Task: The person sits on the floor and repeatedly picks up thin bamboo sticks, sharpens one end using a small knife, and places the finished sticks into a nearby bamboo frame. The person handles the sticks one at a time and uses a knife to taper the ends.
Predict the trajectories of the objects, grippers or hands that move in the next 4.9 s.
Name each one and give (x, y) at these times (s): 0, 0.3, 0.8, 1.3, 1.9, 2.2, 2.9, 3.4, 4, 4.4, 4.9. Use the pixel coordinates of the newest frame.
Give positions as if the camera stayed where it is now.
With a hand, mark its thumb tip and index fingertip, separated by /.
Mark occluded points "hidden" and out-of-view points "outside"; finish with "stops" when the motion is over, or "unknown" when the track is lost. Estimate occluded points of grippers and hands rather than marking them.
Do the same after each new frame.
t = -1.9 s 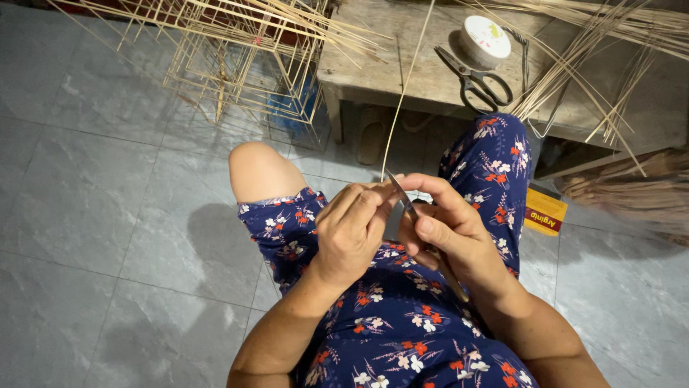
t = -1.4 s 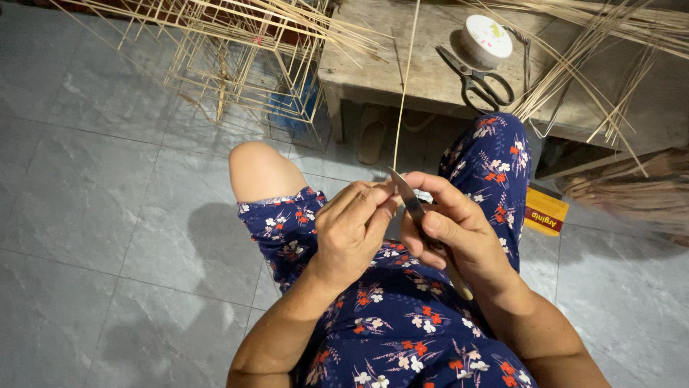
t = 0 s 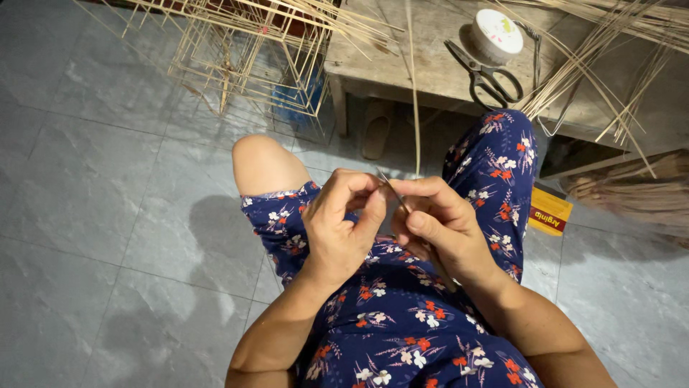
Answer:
small knife: (416, 224) (402, 214) (396, 207) (401, 201) (449, 176) (438, 186) (505, 177) (438, 198) (484, 189) (488, 187) (504, 178)
thin bamboo strip: (416, 108) (406, 108) (414, 159) (432, 146) (451, 150) (438, 156) (443, 170) (440, 151) (431, 174) stops
left hand: (382, 189)/(376, 184) (375, 190)/(369, 186) (332, 200)/(331, 184) (356, 236)/(362, 211) (293, 279)/(296, 215) (428, 233)/(421, 193) (316, 243)/(335, 218) (382, 235)/(394, 204) (322, 255)/(336, 235) (312, 264)/(331, 241) (304, 267)/(319, 247)
right hand: (414, 216)/(397, 185) (403, 221)/(390, 183) (392, 222)/(389, 186) (401, 224)/(413, 184) (442, 193)/(451, 145) (430, 203)/(441, 156) (499, 159)/(502, 121) (426, 201)/(424, 163) (475, 177)/(477, 138) (476, 172)/(477, 137) (496, 160)/(495, 126)

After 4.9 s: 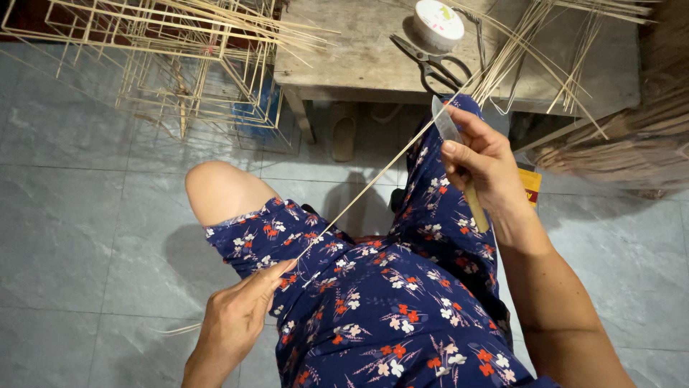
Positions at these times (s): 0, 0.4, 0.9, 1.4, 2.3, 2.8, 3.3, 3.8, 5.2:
small knife: (459, 162) (484, 142) (457, 179) (354, 218) (434, 149) (409, 179) (585, 18) (576, 60) (227, 26)
thin bamboo strip: (382, 172) (375, 181) (287, 158) (327, 160) (204, 158) (323, 47) outside hidden hidden
left hand: (275, 284)/(288, 260) (263, 287)/(278, 263) (276, 221)/(293, 205) (313, 204)/(333, 192) (236, 196)/(248, 165) (327, 12)/outside (356, 99)/(355, 72) (320, 162)/(318, 145) (322, 160)/(322, 151)
right hand: (446, 145)/(442, 111) (475, 122)/(474, 90) (443, 138)/(430, 120) (359, 238)/(345, 175) (416, 163)/(415, 127) (394, 193)/(381, 188) (572, 26)/(567, 31) (567, 65)/(572, 65) (224, 33)/(227, 26)

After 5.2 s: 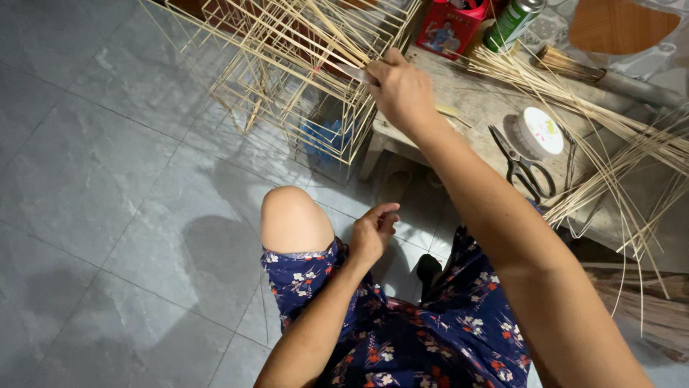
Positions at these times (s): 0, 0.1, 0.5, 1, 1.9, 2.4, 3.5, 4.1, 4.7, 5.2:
small knife: (371, 79) (359, 79) (359, 74) (377, 73) (444, 255) (480, 289) (522, 358) (519, 351) (499, 332) (470, 317)
thin bamboo strip: hidden hidden hidden (350, 77) (395, 239) (507, 270) (501, 304) (496, 303) (487, 273) (459, 277)
left hand: (394, 215)/(396, 206) (393, 214)/(397, 207) (389, 217)/(396, 207) (388, 218)/(394, 208) (455, 334)/(474, 322) (492, 279)/(511, 264) (488, 305)/(507, 289) (479, 300)/(503, 289) (475, 287)/(479, 270) (472, 281)/(468, 278)
right hand: (366, 83)/(371, 79) (359, 84)/(361, 77) (358, 82)/(364, 73) (352, 82)/(352, 82) (425, 261)/(419, 258) (497, 267)/(454, 271) (537, 339)/(514, 292) (531, 330)/(510, 295) (505, 304)/(486, 275) (458, 300)/(444, 277)

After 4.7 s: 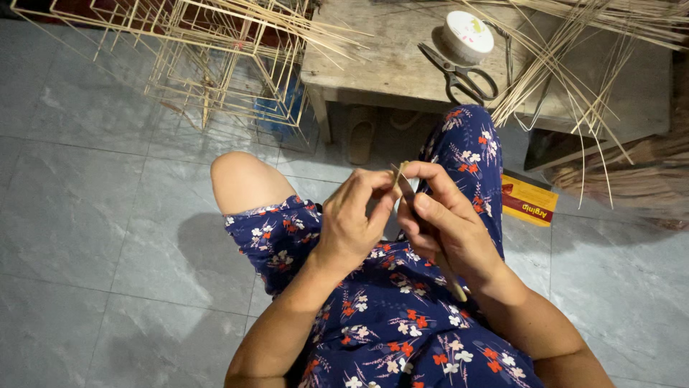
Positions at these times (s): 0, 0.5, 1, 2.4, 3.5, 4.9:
small knife: (424, 224) (408, 224) (404, 212) (414, 221) (373, 173) (582, 3)
thin bamboo strip: (399, 172) (377, 185) (382, 159) (118, 140) (248, 131) (288, 127)
left hand: (394, 190)/(387, 169) (373, 178)/(368, 176) (370, 182)/(357, 143) outside (312, 143)/(311, 135) (338, 170)/(331, 156)
right hand: (421, 195)/(404, 176) (392, 211)/(379, 195) (382, 187)/(371, 178) (384, 183)/(382, 181) (362, 181)/(359, 175) (575, 11)/outside

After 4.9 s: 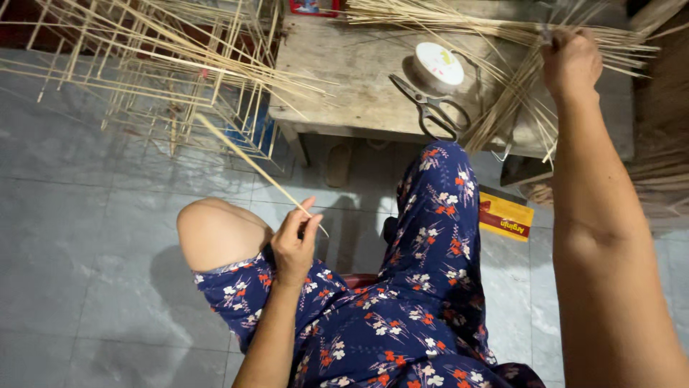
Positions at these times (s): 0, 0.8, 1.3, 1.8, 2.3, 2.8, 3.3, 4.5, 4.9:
small knife: (549, 38) (371, 231) (377, 247) (385, 278) (383, 280) (381, 280) (383, 278) (375, 270) (377, 269)
thin bamboo strip: (264, 175) (330, 188) (331, 233) (348, 237) (347, 241) (346, 236) (344, 233) (339, 227) (340, 235)
left hand: (318, 215)/(311, 201) (324, 227)/(314, 199) (331, 229)/(322, 213) (346, 245)/(337, 228) (346, 246)/(336, 231) (344, 244)/(337, 229) (342, 242)/(338, 230) (333, 236)/(333, 232) (339, 239)/(330, 229)
right hand: (543, 45)/(550, 32) (359, 222)/(350, 217) (384, 240)/(344, 205) (379, 252)/(358, 221) (378, 257)/(358, 227) (374, 256)/(358, 227) (375, 250)/(358, 228) (364, 241)/(352, 221) (372, 233)/(351, 227)

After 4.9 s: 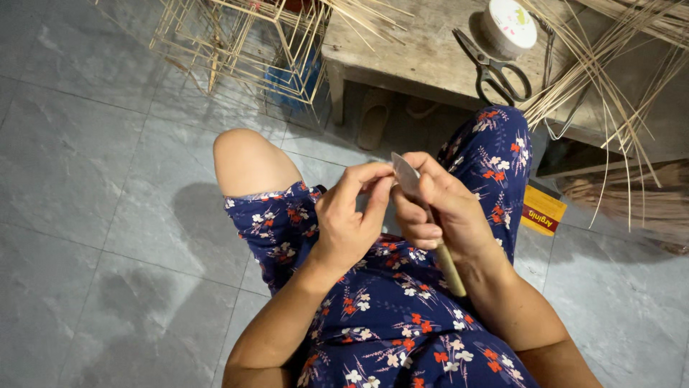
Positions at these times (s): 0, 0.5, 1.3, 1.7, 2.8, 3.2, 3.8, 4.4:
small knife: (424, 216) (412, 222) (403, 201) (409, 202) (414, 198) (394, 209) (460, 175) (535, 168)
thin bamboo strip: (392, 176) (383, 181) (332, 167) (368, 204) (392, 200) (391, 175) (406, 189) (351, 188)
left hand: (390, 180)/(384, 167) (377, 176)/(373, 172) (320, 162)/(328, 160) (300, 170)/(322, 170) (334, 280)/(340, 243) (369, 230)/(380, 212) (339, 261)/(350, 240) (318, 252)/(330, 230)
right hand: (427, 177)/(402, 171) (401, 190)/(389, 177) (381, 185)/(376, 176) (393, 202)/(396, 177) (407, 206)/(410, 184) (383, 222)/(390, 178) (447, 160)/(448, 138) (547, 106)/(541, 95)

